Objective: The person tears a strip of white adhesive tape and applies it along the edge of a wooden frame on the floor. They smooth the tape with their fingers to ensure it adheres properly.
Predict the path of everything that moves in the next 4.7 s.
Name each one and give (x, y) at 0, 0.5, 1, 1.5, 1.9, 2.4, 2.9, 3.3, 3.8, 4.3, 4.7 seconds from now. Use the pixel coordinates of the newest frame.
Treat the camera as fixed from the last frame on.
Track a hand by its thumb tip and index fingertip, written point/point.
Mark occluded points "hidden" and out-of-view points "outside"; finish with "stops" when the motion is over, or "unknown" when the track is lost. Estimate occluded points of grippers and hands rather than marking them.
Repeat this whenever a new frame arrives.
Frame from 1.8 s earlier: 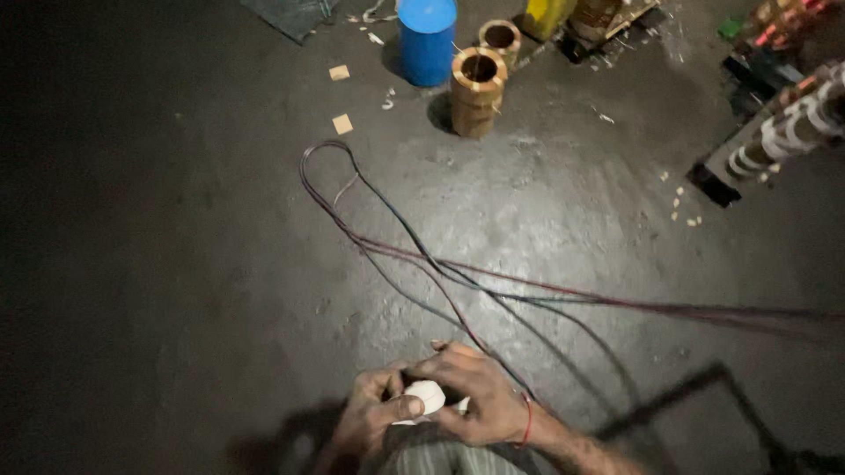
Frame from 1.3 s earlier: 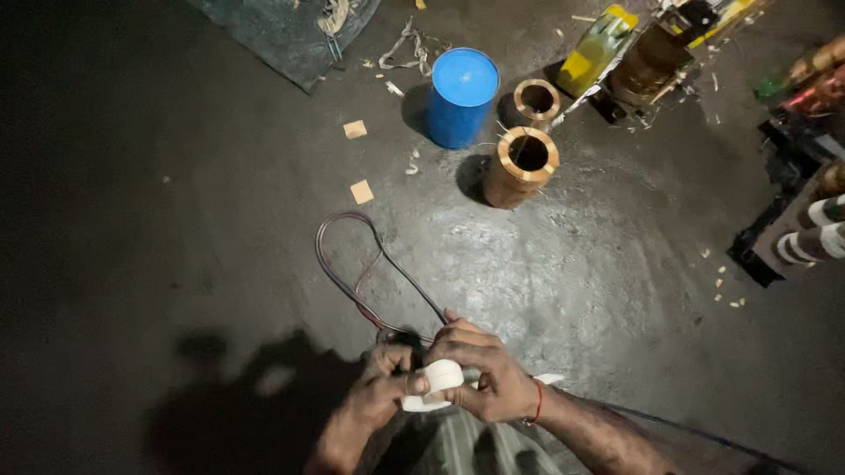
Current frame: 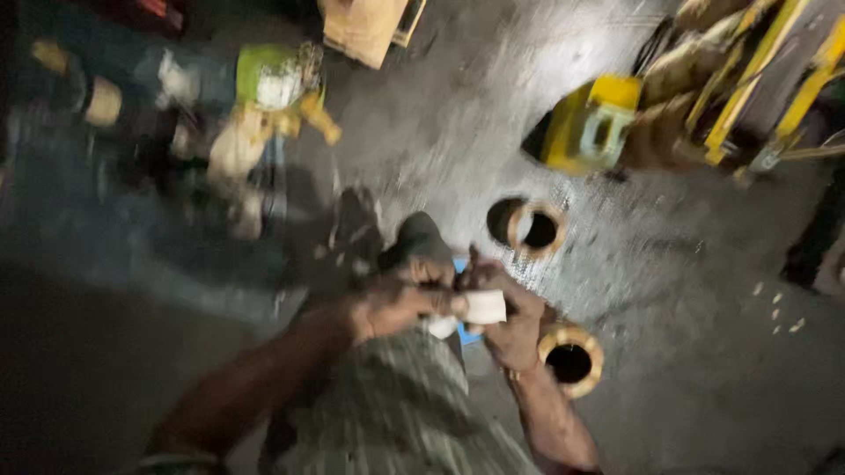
roll of white tape: (482, 307) (547, 76) outside outside outside outside outside outside outside (441, 6) outside
left hand: (464, 302)/(441, 307) (538, 85)/(515, 98) outside outside outside outside outside outside (432, 7)/(429, 17) (439, 13)/(438, 23) outside/(441, 8)
right hand: (463, 311)/(471, 280) (536, 82)/(533, 62) outside outside outside outside outside outside (438, 0)/outside (442, 17)/outside (444, 10)/outside

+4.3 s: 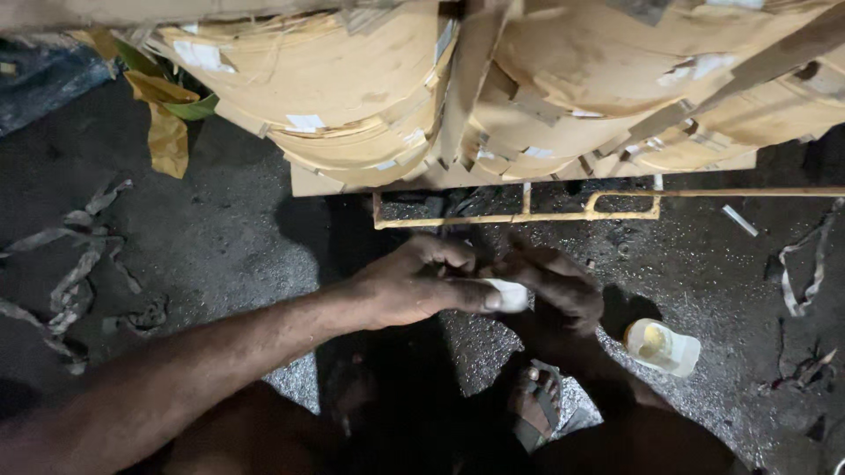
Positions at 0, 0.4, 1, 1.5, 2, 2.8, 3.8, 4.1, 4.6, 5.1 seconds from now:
roll of white tape: (508, 296) (519, 293) (544, 307) (522, 309) (539, 312) (533, 309) (516, 300) (528, 314) (512, 307) (507, 315)
left hand: (488, 304)/(474, 301) (518, 318)/(504, 299) (520, 333)/(525, 314) (501, 327)/(491, 312) (516, 334)/(497, 324) (522, 327)/(503, 318) (498, 323)/(474, 299) (496, 336)/(492, 326) (492, 330)/(503, 314) (492, 318)/(476, 306)
right hand: (490, 309)/(506, 271) (502, 312)/(515, 270) (531, 324)/(547, 274) (512, 322)/(517, 289) (537, 334)/(538, 275) (515, 330)/(520, 283) (511, 319)/(517, 280) (530, 340)/(546, 291) (502, 329)/(515, 285) (488, 332)/(497, 292)

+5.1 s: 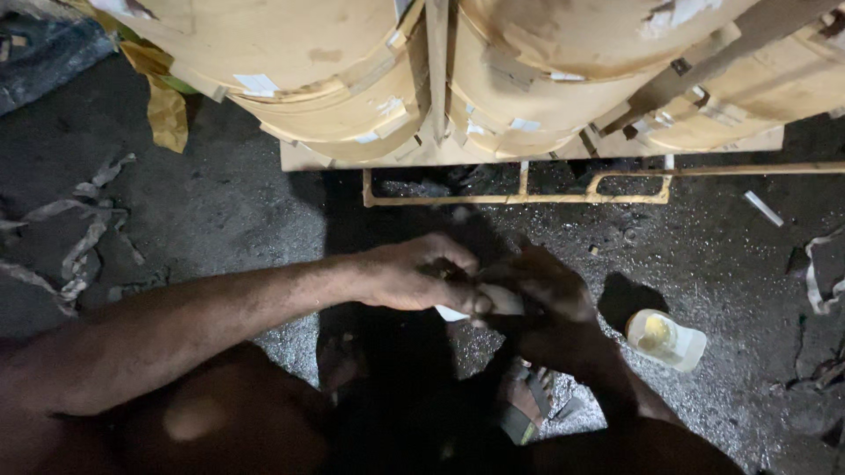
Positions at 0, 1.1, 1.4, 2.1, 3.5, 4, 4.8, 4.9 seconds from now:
roll of white tape: (499, 301) (474, 304) (482, 305) (490, 315) (473, 318) (471, 297) (451, 314) (450, 311)
small cut plastic container: (665, 339) (665, 339) (665, 339) (665, 339) (665, 339) (665, 339) (686, 344) (691, 340)
left hand: (483, 303)/(471, 291) (469, 315)/(453, 305) (462, 314)/(459, 298) (474, 320)/(460, 309) (434, 299)/(454, 280) (472, 328)/(481, 319) (454, 293)/(458, 293) (453, 291)/(459, 296)
right hand: (480, 317)/(488, 277) (466, 316)/(471, 283) (488, 326)/(492, 285) (469, 328)/(478, 289) (466, 338)/(477, 312) (456, 317)/(465, 284) (643, 351)/(660, 344) (647, 349)/(667, 346)

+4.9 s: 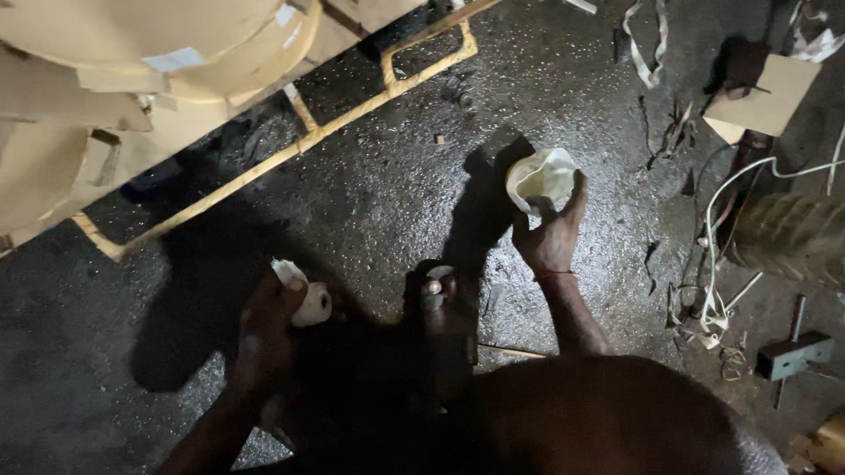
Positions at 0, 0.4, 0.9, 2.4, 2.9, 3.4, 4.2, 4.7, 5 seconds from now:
roll of white tape: (309, 302) (296, 302) (315, 300) (212, 264) (203, 157) (177, 172) (187, 126) (171, 129) (162, 136)
left hand: (296, 283)/(312, 278) (289, 288)/(305, 281) (307, 275)/(327, 279) (215, 248)/(224, 233) (201, 210)/(236, 198) (202, 166)/(242, 149) (149, 142)/(157, 119) (143, 158)/(147, 135) (147, 174)/(132, 155)
right hand: (514, 208)/(528, 196) (513, 203)/(527, 181) (373, 283)/(398, 234) (233, 309)/(158, 269) (220, 171)/(178, 129) (201, 178)/(170, 168) (200, 160)/(178, 140) (137, 182)/(120, 172) (161, 175)/(126, 169)

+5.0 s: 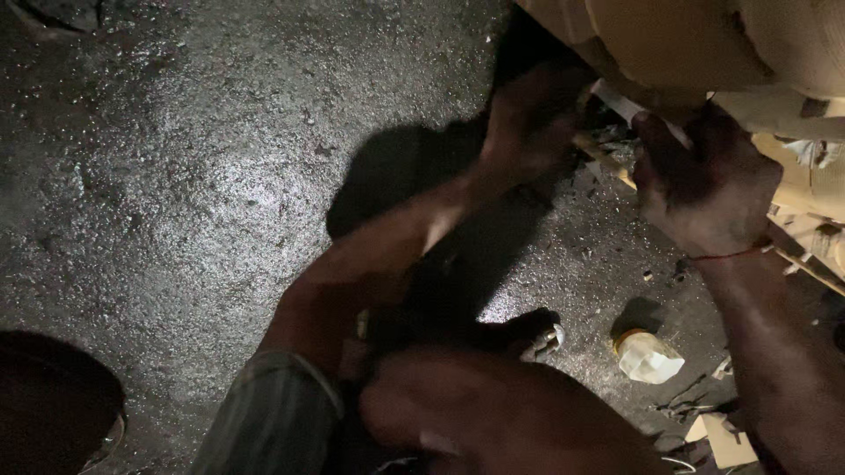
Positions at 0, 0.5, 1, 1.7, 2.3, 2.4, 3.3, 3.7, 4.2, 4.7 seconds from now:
roll of white tape: (673, 132) (674, 141) (681, 144) (629, 114) (543, 94) (539, 98) (607, 135) (632, 152) (517, 111) (610, 147)
left hand: (580, 97)/(588, 75) (593, 86)/(598, 81) (617, 97)/(601, 60) (610, 122)/(608, 78) (527, 135)/(547, 61) (533, 130)/(557, 68) (583, 169)/(586, 155) (567, 161)/(584, 128) (491, 138)/(516, 91) (588, 163)/(599, 147)
right hand: (645, 148)/(641, 118) (653, 156)/(641, 118) (661, 169)/(650, 139) (609, 143)/(622, 111) (538, 110)/(555, 70) (537, 98)/(565, 57) (596, 150)/(617, 115) (628, 158)/(653, 124) (634, 152)/(649, 119) (596, 166)/(625, 122)

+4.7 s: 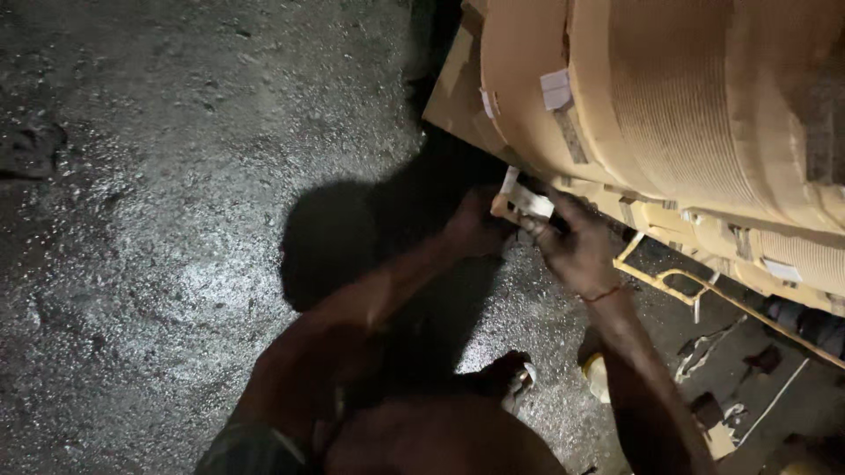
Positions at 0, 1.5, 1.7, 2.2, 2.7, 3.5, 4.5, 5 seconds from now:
roll of white tape: (536, 207) (532, 209) (546, 216) (541, 238) (443, 222) (509, 248) (544, 220) (529, 197)
left hand: (523, 218)/(529, 203) (520, 225)/(516, 209) (529, 226)/(529, 214) (500, 261)/(502, 223) (426, 245)/(427, 203) (483, 240)/(487, 226) (493, 235)/(497, 201) (514, 178)/(533, 184)
right hand: (528, 225)/(544, 185) (528, 233)/(544, 192) (538, 229)/(548, 196) (547, 247)/(544, 225) (580, 253)/(577, 222) (499, 250)/(520, 227) (558, 212)/(571, 211) (539, 184)/(537, 194)

